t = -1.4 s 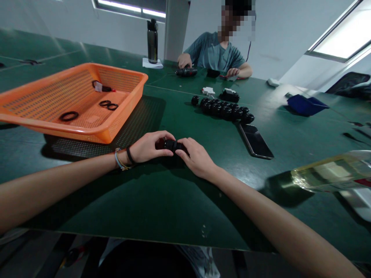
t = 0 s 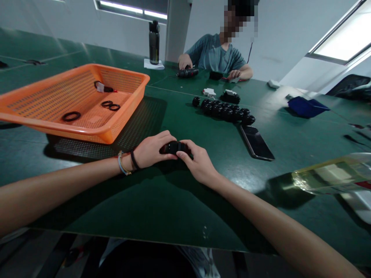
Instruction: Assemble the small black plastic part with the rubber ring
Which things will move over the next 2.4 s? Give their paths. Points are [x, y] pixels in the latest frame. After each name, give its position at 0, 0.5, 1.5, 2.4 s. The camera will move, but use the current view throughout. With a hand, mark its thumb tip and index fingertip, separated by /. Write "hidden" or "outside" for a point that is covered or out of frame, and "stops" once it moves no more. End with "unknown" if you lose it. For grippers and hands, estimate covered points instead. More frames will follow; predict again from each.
left hand: [178, 157]/[175, 146] [178, 154]/[176, 148] [180, 159]/[174, 149] [180, 152]/[173, 154]

